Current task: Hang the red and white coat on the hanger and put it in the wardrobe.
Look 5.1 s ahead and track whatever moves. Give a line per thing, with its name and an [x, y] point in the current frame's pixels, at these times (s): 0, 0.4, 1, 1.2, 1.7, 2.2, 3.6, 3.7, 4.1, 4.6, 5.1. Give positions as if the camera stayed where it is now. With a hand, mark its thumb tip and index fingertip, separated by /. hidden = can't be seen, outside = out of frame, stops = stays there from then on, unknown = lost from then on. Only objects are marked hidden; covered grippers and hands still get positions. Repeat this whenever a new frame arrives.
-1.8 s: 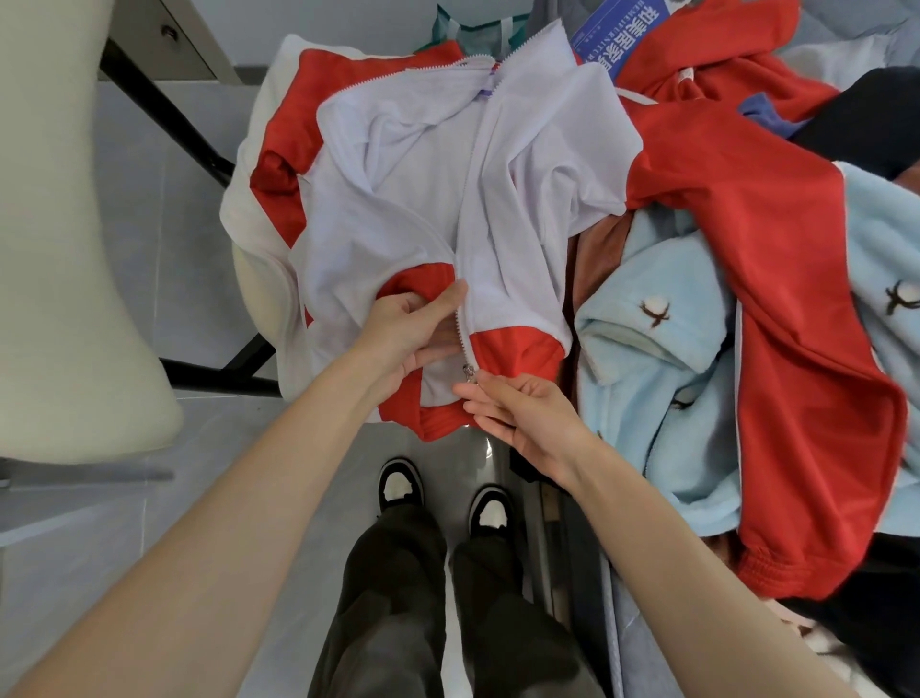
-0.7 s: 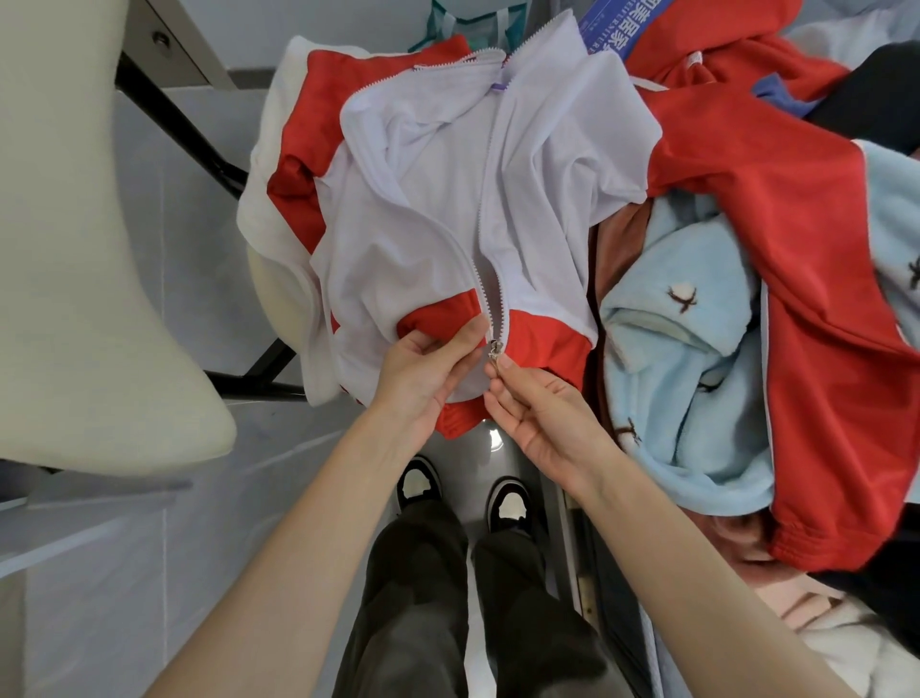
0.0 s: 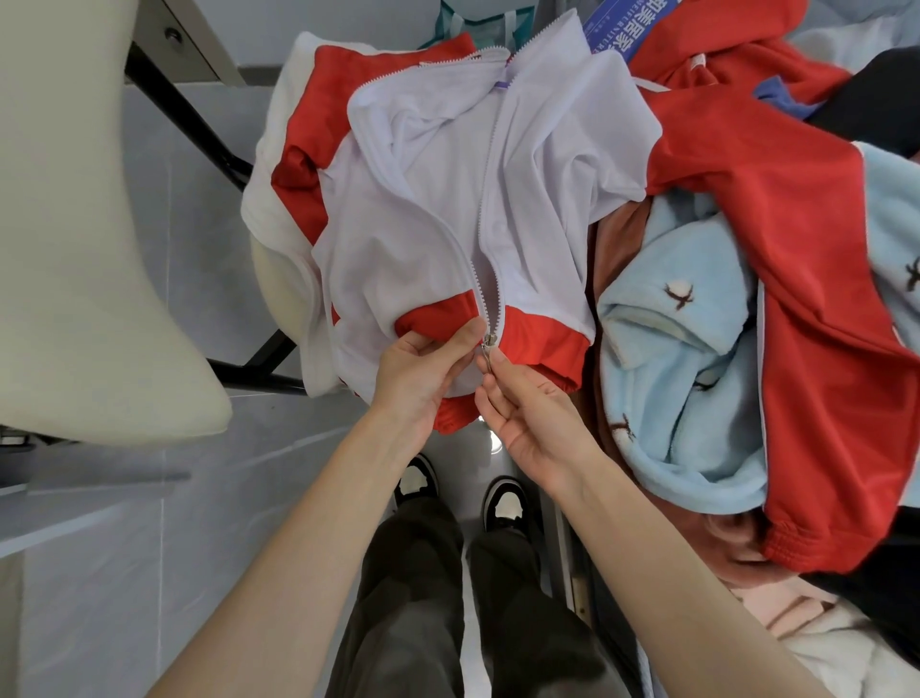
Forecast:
red and white zip jacket: [489, 223] [490, 223] [489, 235] [491, 239] [485, 256] [456, 254] [454, 202] [460, 186] [494, 162] [505, 172] [501, 168]
purple hanger: [500, 86] [500, 86] [500, 86] [500, 86] [500, 86] [500, 86] [500, 86] [500, 86] [500, 86] [500, 86] [532, 20]
left hand: [483, 326]/[474, 322] [483, 334]/[475, 334] [492, 366]/[474, 370] [494, 364]/[477, 366] [480, 397]/[467, 397] [425, 413]/[366, 392] [428, 296]/[407, 295] [464, 231]/[423, 223] [478, 161]/[461, 174] [497, 83]/[475, 90] [472, 117]/[471, 118]
right hand: [489, 354]/[477, 361] [490, 350]/[488, 361] [494, 379]/[492, 388] [495, 392]/[480, 403] [503, 391]/[502, 400] [468, 341]/[469, 363] [482, 85]/[477, 86] [477, 86]/[476, 88] [528, 17]/[528, 0] [547, 27]/[564, 33] [560, 17]/[579, 42]

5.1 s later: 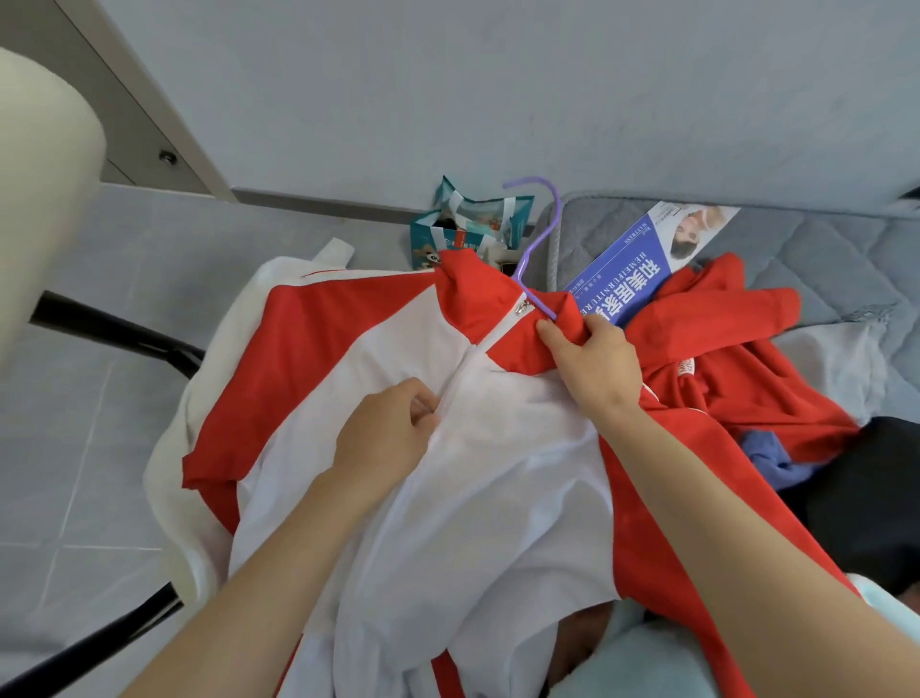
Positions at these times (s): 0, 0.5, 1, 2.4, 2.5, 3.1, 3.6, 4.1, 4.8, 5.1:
red and white zip jacket: [460, 475] [435, 538] outside hidden hidden hidden hidden hidden hidden hidden
purple hanger: [520, 276] [453, 331] hidden hidden hidden hidden hidden hidden hidden hidden
left hand: [435, 408]/[435, 405] [408, 409]/[393, 290] unknown
right hand: [545, 317]/[563, 344] [532, 455]/[628, 540] unknown

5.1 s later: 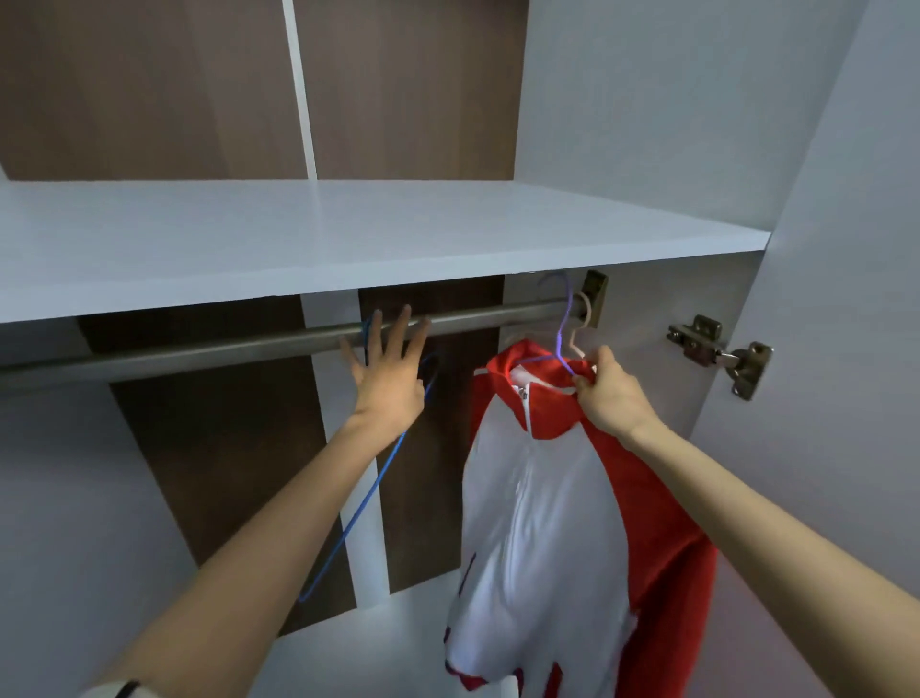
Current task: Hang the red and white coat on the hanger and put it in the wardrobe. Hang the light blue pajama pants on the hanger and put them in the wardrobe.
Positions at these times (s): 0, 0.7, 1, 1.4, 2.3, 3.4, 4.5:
red and white zip jacket: [553, 518] [519, 518] stops
purple hanger: [559, 354] [516, 364] [516, 364] [516, 364] hidden hidden hidden
blue wire hanger: [371, 453] [447, 452] [394, 425] [394, 425] hidden hidden hidden
left hand: [412, 377]/[423, 311] [469, 394]/[477, 342] [577, 456]/[589, 401] outside unknown
right hand: [581, 378]/[586, 369] [554, 406]/[550, 391] [670, 505]/[649, 486] outside unknown

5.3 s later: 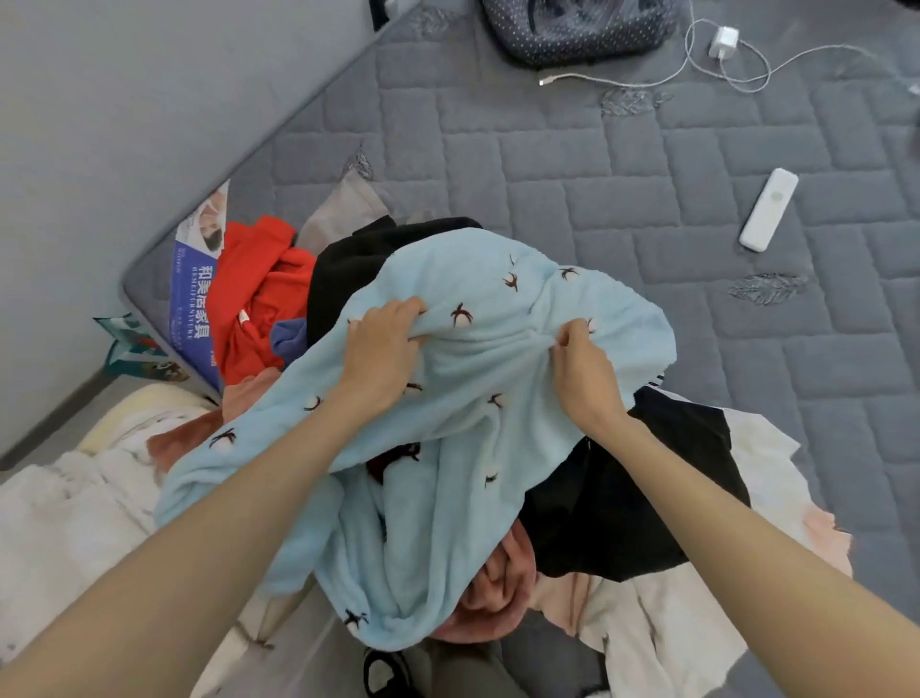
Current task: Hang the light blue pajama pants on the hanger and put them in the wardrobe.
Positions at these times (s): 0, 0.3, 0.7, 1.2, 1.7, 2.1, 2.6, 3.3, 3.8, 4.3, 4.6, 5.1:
light blue pajama pants: [446, 403] [409, 423] [358, 490] [373, 521] [272, 602] outside hidden hidden hidden hidden hidden hidden
left hand: [415, 330]/[421, 309] [280, 435]/[295, 399] [299, 474]/[304, 432] [351, 425]/[365, 385] [142, 540]/[172, 477] outside unknown
right hand: [561, 345]/[561, 349] [446, 399]/[454, 403] [425, 467]/[415, 434] [441, 470]/[457, 441] [336, 524]/[340, 506] outside unknown

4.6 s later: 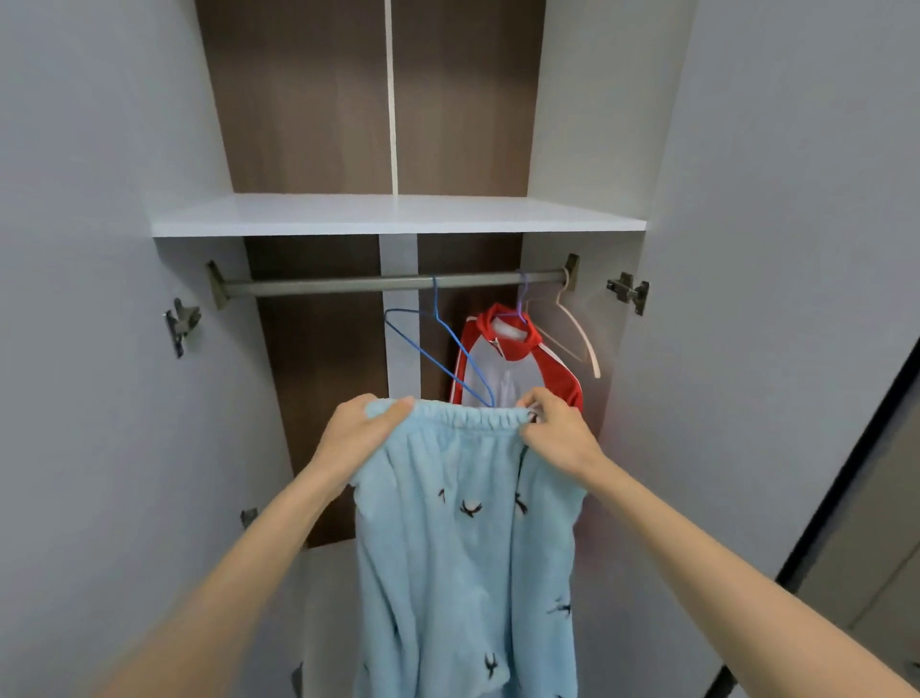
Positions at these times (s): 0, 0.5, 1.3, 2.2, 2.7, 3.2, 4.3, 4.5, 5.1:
light blue pajama pants: [467, 540] [399, 410] [374, 445] outside outside hidden outside outside outside
blue wire hanger: [438, 343] [436, 341] [465, 352] outside outside outside outside outside outside
left hand: [412, 396]/[401, 416] [387, 333]/[380, 337] [379, 375]/[376, 372] [661, 665]/[601, 656] outside unknown
right hand: [530, 431]/[519, 418] [441, 317]/[448, 302] [452, 305]/[453, 313] [904, 583]/outside outside unknown

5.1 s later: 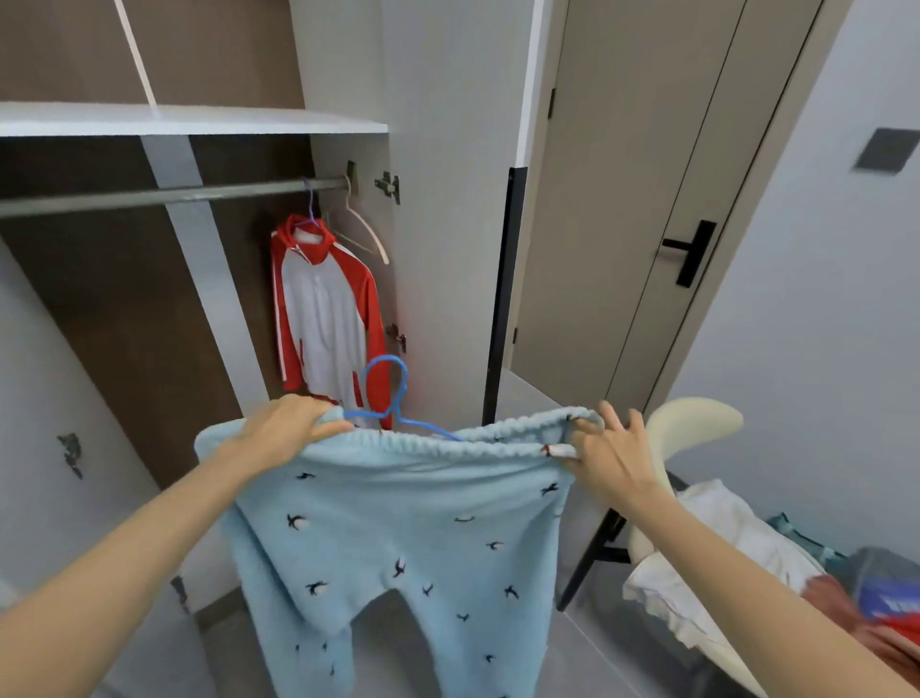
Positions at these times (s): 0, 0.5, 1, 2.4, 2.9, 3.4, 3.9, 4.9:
light blue pajama pants: [410, 540] [447, 496] [483, 534] [451, 511] [458, 538] [456, 547] [478, 533] [517, 543]
blue wire hanger: [395, 422] [491, 397] [481, 383] [464, 384] [487, 398] [491, 399] [519, 398] [511, 404]
left hand: [353, 420]/[318, 434] [438, 387]/[400, 409] [426, 371]/[435, 376] [450, 382]/[439, 399] [478, 383]/[472, 409] [486, 384]/[482, 405] [468, 390]/[462, 376] [424, 397]/[424, 373]
right hand: [564, 460]/[584, 458] [551, 410]/[572, 386] [563, 414]/[552, 403] [564, 401]/[578, 387] [597, 431]/[601, 426] [620, 456]/[612, 431] [548, 405]/[536, 418] [542, 404]/[519, 415]

